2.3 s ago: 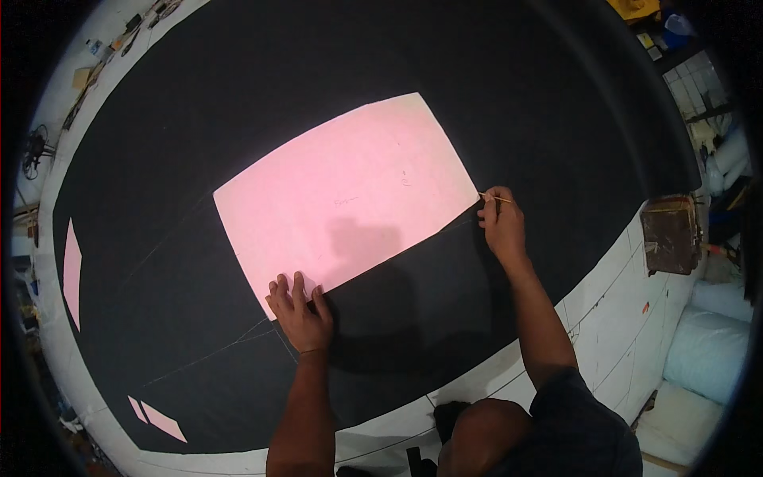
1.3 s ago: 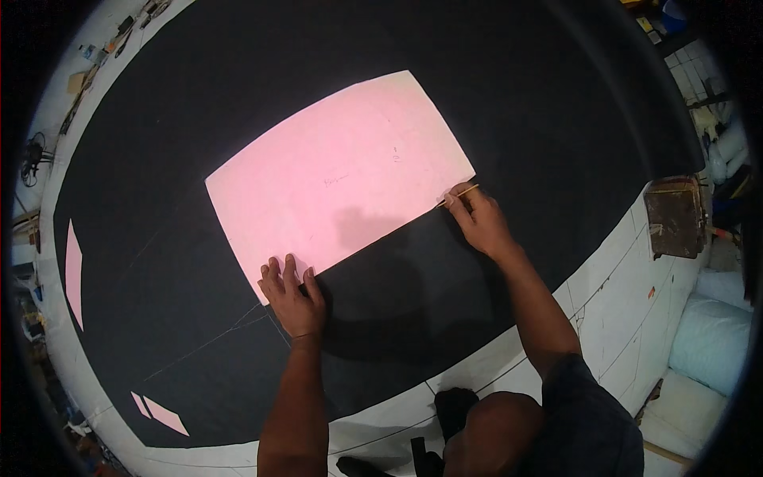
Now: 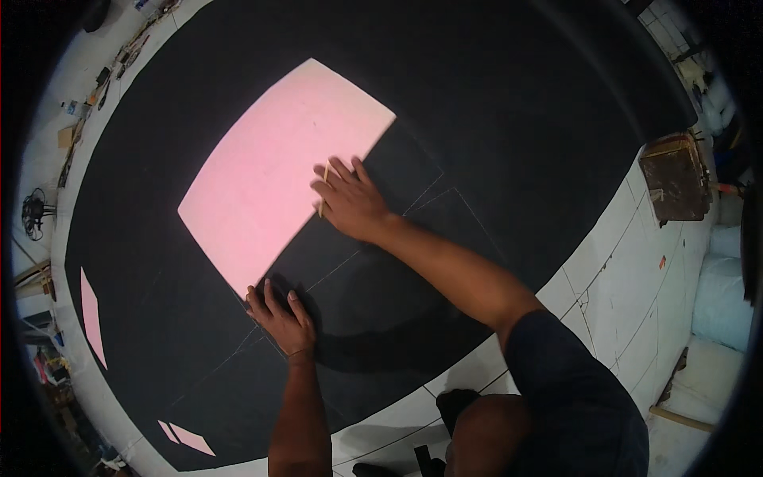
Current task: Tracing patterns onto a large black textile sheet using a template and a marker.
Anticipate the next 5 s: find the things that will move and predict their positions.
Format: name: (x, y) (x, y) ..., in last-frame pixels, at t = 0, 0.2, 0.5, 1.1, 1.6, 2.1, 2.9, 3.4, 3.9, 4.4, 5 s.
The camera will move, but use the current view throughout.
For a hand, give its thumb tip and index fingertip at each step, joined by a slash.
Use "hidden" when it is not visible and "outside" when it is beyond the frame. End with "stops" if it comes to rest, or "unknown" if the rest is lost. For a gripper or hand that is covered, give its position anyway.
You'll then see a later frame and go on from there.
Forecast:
large pink paper template: (280, 167) (276, 143) (281, 137) (287, 140) (311, 145) (278, 111) (251, 121) stops
thin yellow marking pencil: (323, 192) (312, 176) (325, 173) (346, 164) (371, 168) (330, 124) (322, 127) (322, 130) (302, 167) stops
left hand: (286, 290)/(263, 279) (283, 300)/(265, 286) (183, 392)/(171, 376) (225, 316)/(207, 310) (242, 307)/(219, 304) (221, 301)/(207, 299) (213, 212)/(198, 183) (215, 217)/(197, 183) (206, 225)/(191, 190) stops
right hand: (316, 202)/(315, 182) (302, 182)/(301, 159) (310, 181)/(310, 159) (339, 184)/(329, 156) (364, 193)/(353, 163) (314, 145)/(314, 123) (311, 142)/(306, 124) (312, 144)/(308, 128) (294, 177)/(288, 156) (290, 181)/(288, 160) (289, 184)/(288, 163)

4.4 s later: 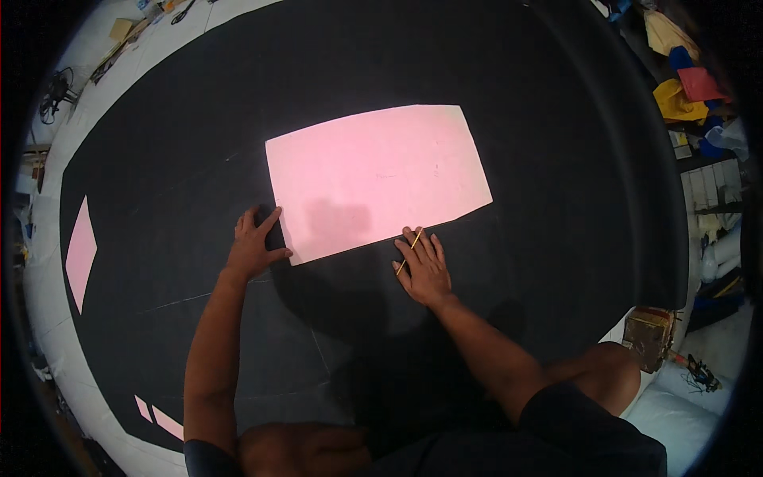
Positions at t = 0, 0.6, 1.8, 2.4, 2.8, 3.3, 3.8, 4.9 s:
thin yellow marking pencil: (409, 252) (406, 253) (421, 247) (412, 251) (418, 249) (335, 215) (305, 245) (273, 127)
left hand: (285, 253)/(277, 206) (284, 254)/(274, 207) (296, 247)/(283, 199) (288, 249)/(276, 204) (363, 256)/(356, 229) (358, 242)/(353, 219) (364, 247)/(348, 216) (366, 250)/(365, 229)
right hand: (394, 260)/(397, 238) (392, 262)/(395, 240) (406, 253)/(408, 231) (398, 259)/(403, 237) (402, 259)/(406, 237) (322, 215)/(317, 214) (301, 251)/(299, 252) (268, 130)/(275, 132)

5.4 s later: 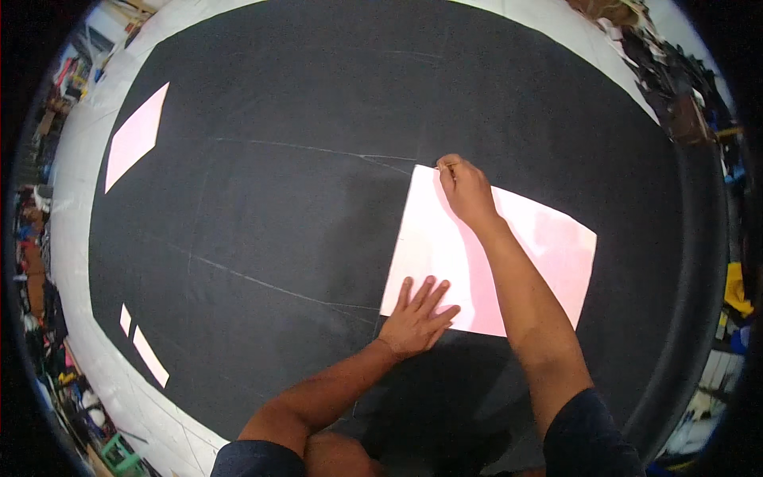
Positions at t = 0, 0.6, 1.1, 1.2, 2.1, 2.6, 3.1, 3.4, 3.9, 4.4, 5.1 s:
thin yellow marking pencil: (447, 166) (550, 206) (576, 219) (575, 219) (600, 238) (588, 285) (572, 338) (569, 337) (557, 343) (549, 336) (580, 336)
left hand: (447, 323)/(457, 305) (439, 321)/(449, 303) (434, 320)/(446, 302) (434, 319)/(445, 302) (430, 316)/(438, 302) (429, 315)/(439, 300) (431, 309)/(440, 295) unknown
right hand: (446, 162)/(444, 162) (542, 200)/(540, 200) (570, 211)/(565, 212) (571, 210)/(566, 211) (599, 230)/(593, 230) (586, 279)/(584, 275) (573, 330)/(569, 327) (571, 331)/(569, 328) (560, 336)/(555, 333) (547, 330)/(545, 327) (579, 330)/(575, 329)

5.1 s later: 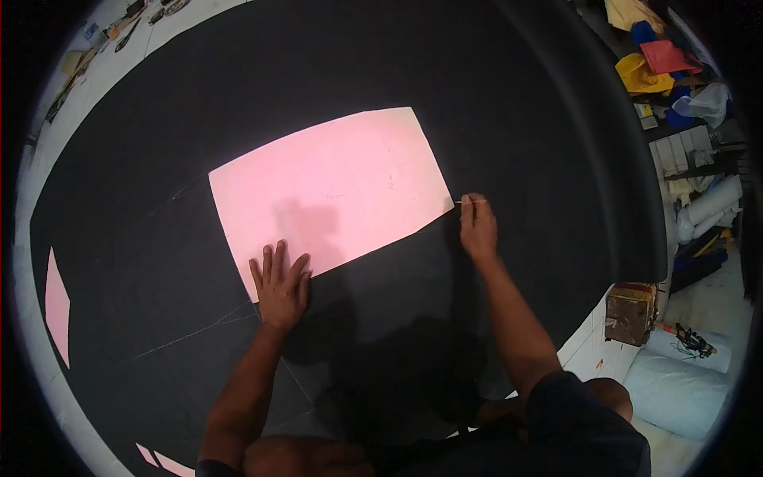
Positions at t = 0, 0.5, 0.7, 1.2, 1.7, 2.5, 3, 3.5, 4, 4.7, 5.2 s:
large pink paper template: (329, 196) (308, 144) (313, 98) (284, 100) (297, 88) (281, 75) (265, 83) (265, 86) (264, 84) (281, 85) (287, 81)
thin yellow marking pencil: (470, 202) (348, 182) (356, 127) (467, 147) (381, 143) (339, 129) (350, 121) (380, 124) (379, 128) (401, 128) (404, 127)
left hand: (305, 269)/(304, 252) (194, 248)/(173, 240) (205, 242)/(182, 236) (207, 244)/(188, 238) (213, 250)/(181, 239) (220, 279)/(186, 262) (267, 160)/(250, 147) (268, 152)/(253, 141) (265, 154)/(252, 143) (255, 167)/(243, 154) (256, 165)/(243, 150)
right hand: (461, 197)/(461, 199) (331, 192)/(338, 170) (342, 138)/(350, 121) (457, 170)/(464, 152) (373, 151)/(372, 138) (328, 136)/(321, 124) (337, 128)/(333, 114) (364, 131)/(364, 117) (364, 133)/(364, 120) (389, 130)/(386, 119) (390, 129)/(388, 120)

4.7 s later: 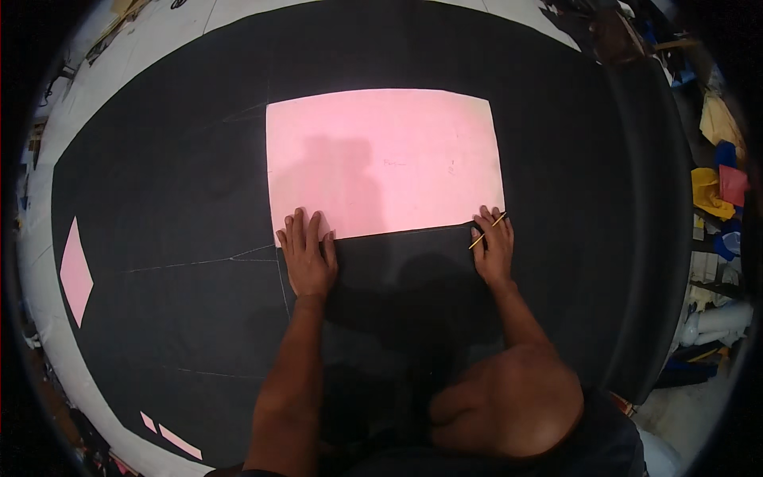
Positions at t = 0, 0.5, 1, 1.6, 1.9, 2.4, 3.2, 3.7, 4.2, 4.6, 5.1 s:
left hand: (328, 230)/(316, 209) (330, 228)/(318, 207) (338, 226)/(325, 208) (345, 222)/(330, 206) (343, 224)/(328, 207) stops

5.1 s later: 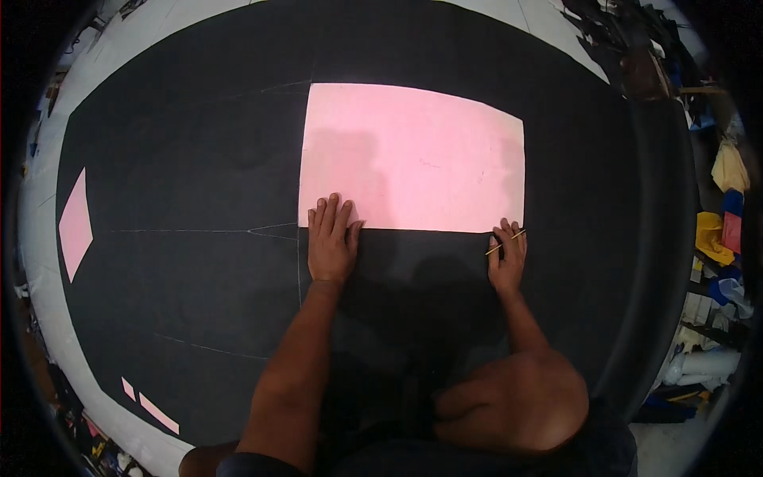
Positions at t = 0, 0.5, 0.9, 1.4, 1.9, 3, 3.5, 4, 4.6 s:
thin yellow marking pencil: (505, 242) (461, 190) (305, 209) (311, 209) (309, 214) (329, 67) (370, 82) (486, 107) (499, 113)
left hand: (358, 219)/(348, 198) (362, 220)/(351, 198) (367, 226)/(356, 206) (371, 229)/(362, 209) (372, 233)/(359, 211) (370, 230)/(358, 206) (365, 232)/(354, 208) (354, 236)/(345, 211) (349, 236)/(339, 214)
right hand: (492, 236)/(495, 226) (465, 193)/(457, 183) (303, 206)/(298, 203) (307, 215)/(305, 212) (305, 221)/(303, 216) (319, 71)/(322, 70) (363, 82)/(366, 80) (472, 103)/(473, 103) (493, 106)/(491, 109)

